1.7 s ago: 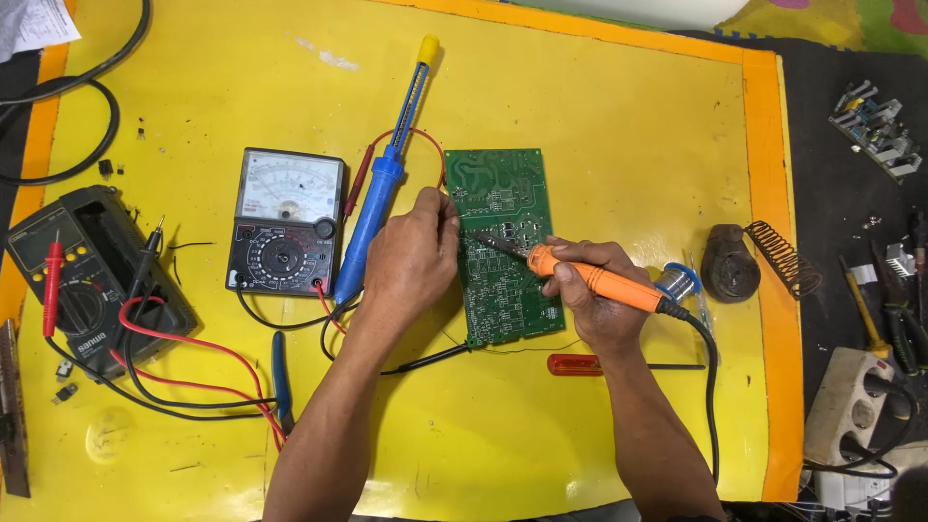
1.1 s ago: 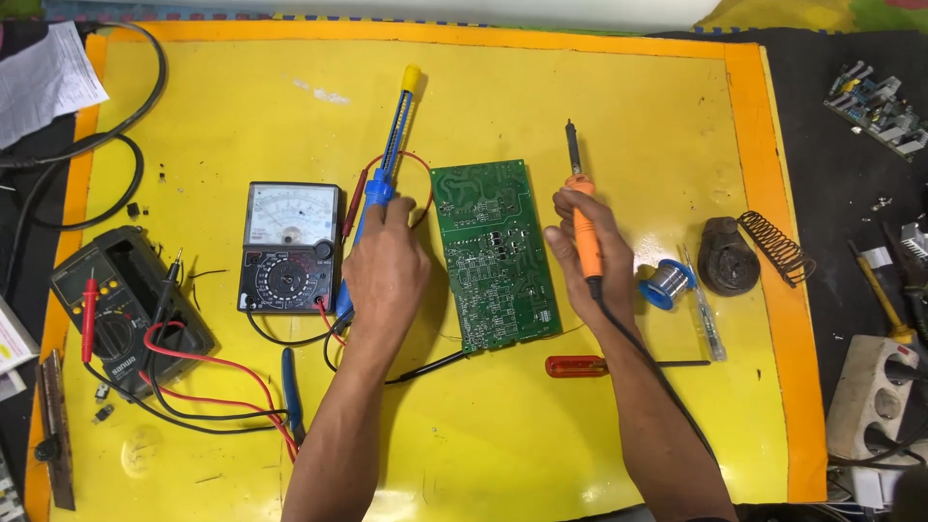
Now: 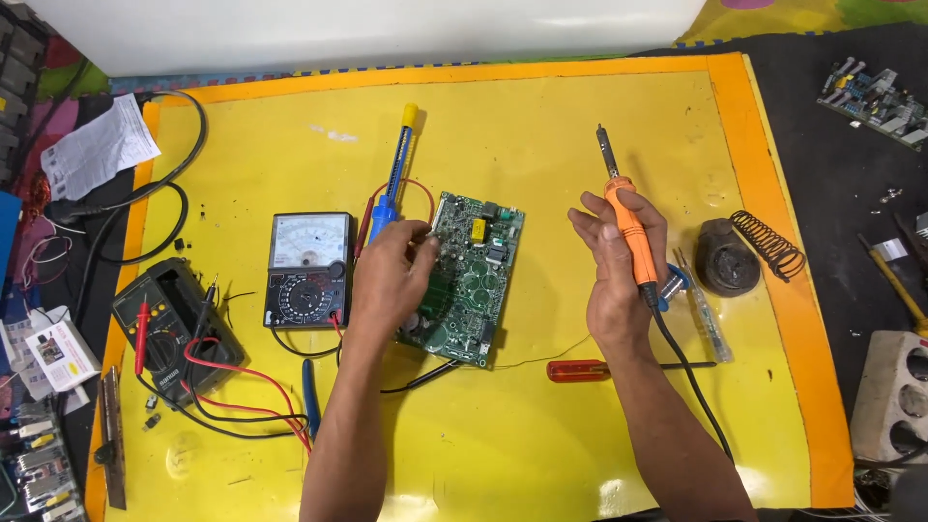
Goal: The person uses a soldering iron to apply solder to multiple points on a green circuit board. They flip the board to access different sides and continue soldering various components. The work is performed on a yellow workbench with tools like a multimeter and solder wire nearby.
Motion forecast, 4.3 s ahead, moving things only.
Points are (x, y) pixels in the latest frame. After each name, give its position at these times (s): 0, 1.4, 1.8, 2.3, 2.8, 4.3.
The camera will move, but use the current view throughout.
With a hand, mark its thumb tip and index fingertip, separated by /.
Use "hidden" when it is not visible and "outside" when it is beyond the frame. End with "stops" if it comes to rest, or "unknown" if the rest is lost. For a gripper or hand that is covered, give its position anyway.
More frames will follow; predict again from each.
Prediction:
green circuit board: (461, 278) (461, 207) (492, 198) (481, 199) (450, 210) (466, 214)
orange soldering iron: (628, 220) (578, 232) (610, 223) (600, 234) (529, 278) (535, 237)
left hand: (430, 238)/(426, 228) (453, 229)/(414, 216) (476, 237)/(457, 196) (472, 239)/(456, 212) (457, 227)/(444, 208) (468, 233)/(488, 237)
right hand: (614, 228)/(627, 194) (547, 248)/(563, 211) (582, 231)/(597, 200) (559, 255)/(582, 230) (487, 310)/(500, 283) (507, 269)/(513, 230)

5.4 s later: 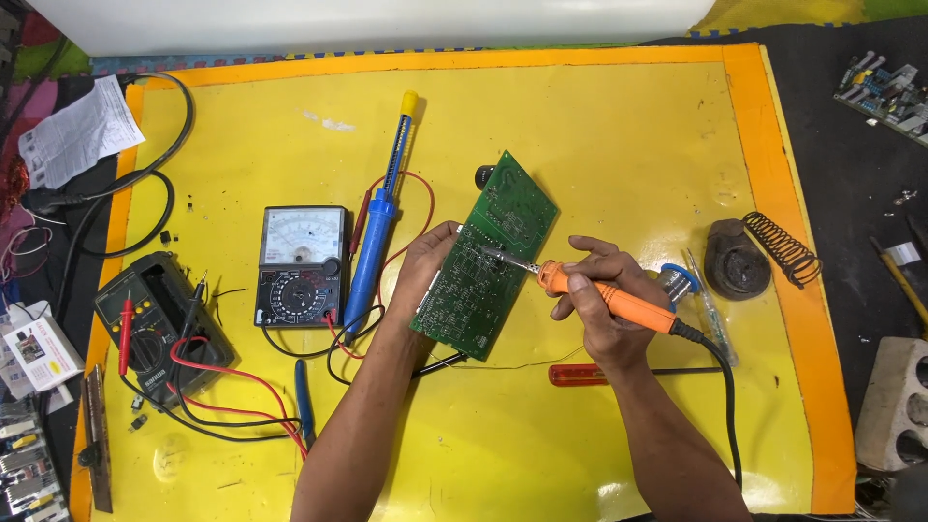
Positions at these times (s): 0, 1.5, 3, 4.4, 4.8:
orange soldering iron: (587, 290) (582, 293) (574, 299) (560, 321) (566, 319)
left hand: (466, 235)/(474, 238) (465, 246)/(475, 230) (448, 218)/(466, 239) (446, 247)/(466, 265) (445, 249)/(463, 260)
right hand: (576, 275)/(568, 277) (573, 279)/(565, 281) (559, 280)/(552, 284) (536, 310)/(530, 304) (547, 307)/(538, 301)

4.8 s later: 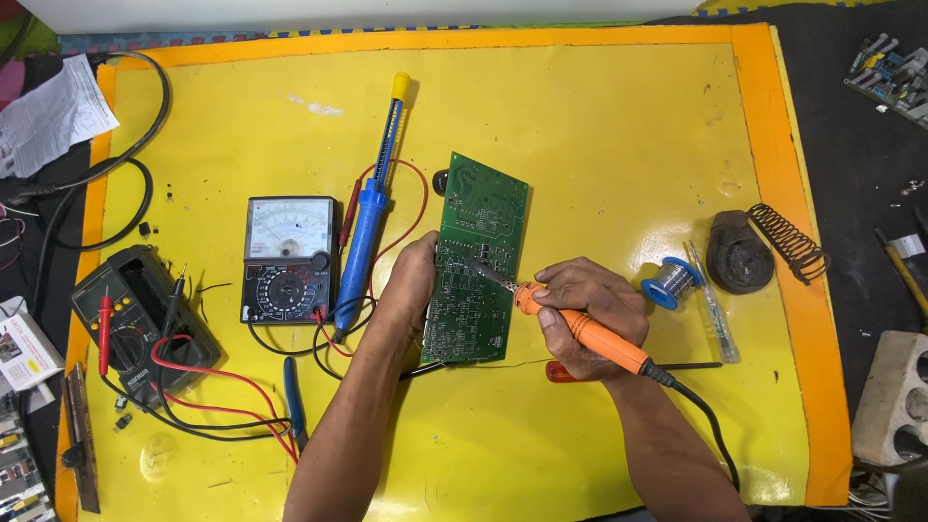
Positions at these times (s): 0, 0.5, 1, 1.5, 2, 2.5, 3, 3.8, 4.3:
green circuit board: (476, 260) (473, 256) (486, 251) (516, 236) (508, 239) (512, 239) (512, 241) (507, 237) (472, 258)
orange soldering iron: (567, 320) (560, 322) (524, 267) (582, 243) (569, 248) (569, 246) (571, 244) (572, 241) (579, 279)
left hand: (439, 242)/(459, 254) (438, 243)/(457, 266) (476, 240)/(485, 264) (512, 250)/(506, 221) (498, 244)/(498, 230) (504, 243)/(504, 227) (503, 245)/(502, 230) (500, 242)/(497, 226) (472, 260)/(481, 243)
right hand: (546, 307)/(537, 301) (535, 311)/(528, 302) (481, 317)/(503, 253) (538, 285)/(567, 228) (531, 287)/(554, 233) (531, 288)/(554, 234) (534, 290)/(559, 234) (528, 291)/(564, 233) (565, 277)/(567, 244)

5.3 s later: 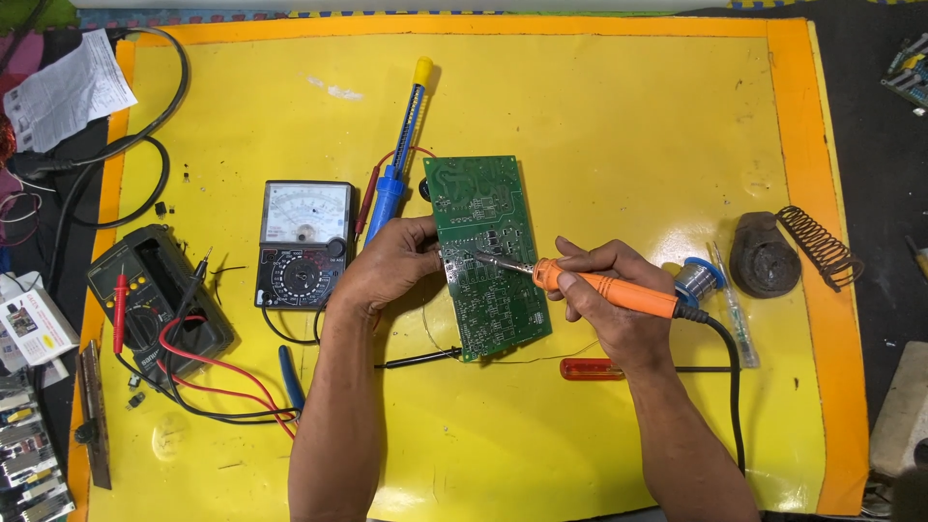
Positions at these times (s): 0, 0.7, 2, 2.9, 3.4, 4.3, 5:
green circuit board: (487, 255) (483, 261) (481, 263) (481, 265) (482, 264) (490, 244) (476, 227)
orange soldering iron: (583, 283) (576, 298) (573, 309) (579, 300) (588, 295) (540, 273) (605, 285)
left hand: (469, 260)/(478, 233) (451, 268)/(462, 264) (453, 273)/(463, 277) (452, 269)/(462, 279) (455, 266)/(479, 258) (473, 244)/(467, 254) (443, 207)/(462, 206)
right hand: (562, 275)/(561, 267) (550, 294)/(552, 279) (546, 304)/(546, 292) (556, 297)/(557, 286) (563, 288)/(562, 280) (502, 313)/(524, 258) (600, 275)/(583, 264)

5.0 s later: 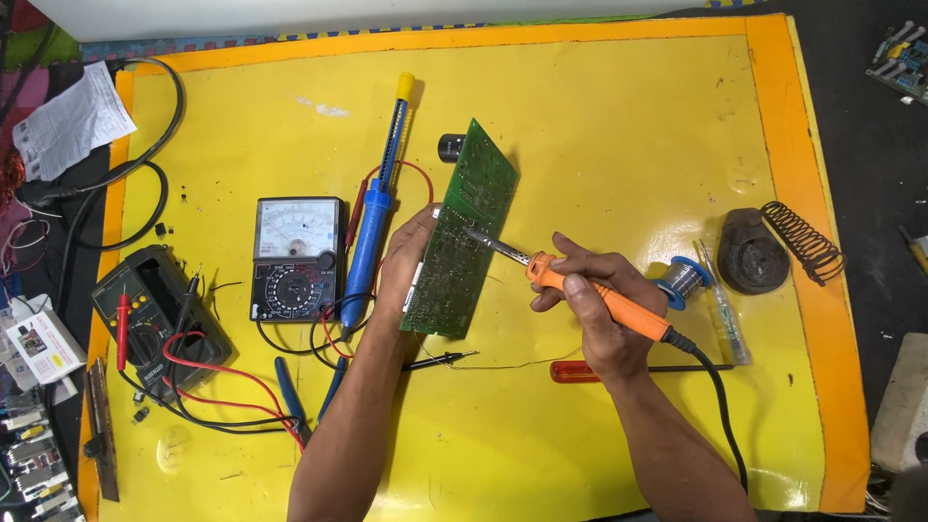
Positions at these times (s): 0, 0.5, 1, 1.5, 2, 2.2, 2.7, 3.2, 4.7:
green circuit board: (461, 235) (445, 245) (445, 246) (445, 246) (447, 247) (445, 246) (449, 248) (459, 243) (514, 257)
orange soldering iron: (579, 287) (566, 291) (564, 290) (563, 291) (570, 278) (569, 279) (570, 284) (570, 282) (560, 246)
left hand: (427, 217)/(447, 214) (433, 218)/(445, 232) (437, 221)/(445, 235) (441, 226)/(454, 224) (439, 226)/(452, 213) (438, 223)/(453, 212) (446, 234)/(457, 225) (450, 242)/(459, 237) (499, 246)/(507, 246)
right hand: (573, 278)/(558, 267) (553, 284)/(543, 278) (550, 284)/(539, 276) (554, 282)/(540, 274) (566, 268)/(552, 261) (564, 269)/(549, 260) (560, 274)/(549, 269) (560, 272)/(550, 267) (503, 295)/(549, 233)

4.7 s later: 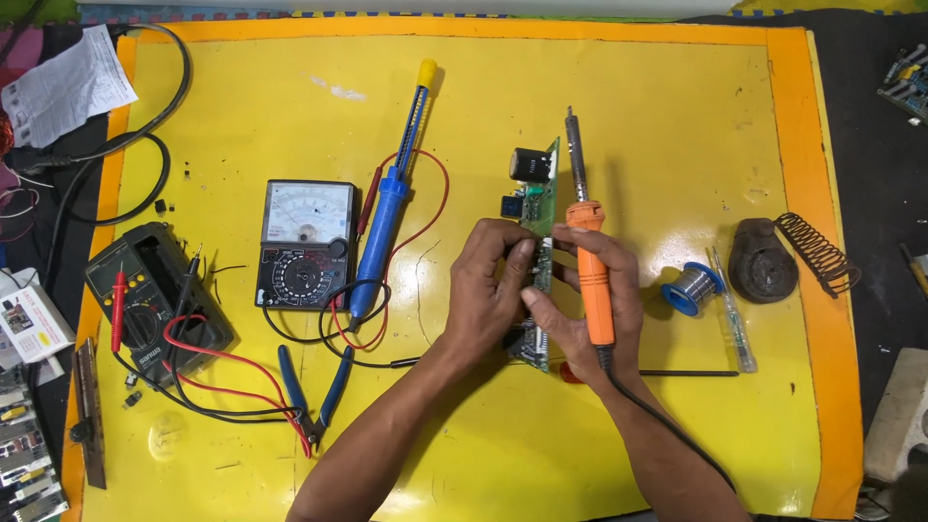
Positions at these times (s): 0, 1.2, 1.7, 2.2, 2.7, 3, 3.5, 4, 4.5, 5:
green circuit board: (541, 255) (533, 237) (495, 231) (492, 256) (485, 252) stops
orange soldering iron: (590, 246) (645, 213) (603, 221) (591, 240) (661, 275) (624, 271) (613, 270) stops
left hand: (525, 244)/(532, 244) (476, 217)/(462, 194) (515, 220)/(431, 167) (481, 237)/(434, 178) (506, 249)/(512, 240) stops
right hand: (528, 294)/(579, 233) (587, 265)/(652, 209) (561, 263)/(598, 218) (568, 245)/(578, 211) (641, 254)/(632, 259) (606, 255)/(595, 257) (597, 257)/(587, 256) stops

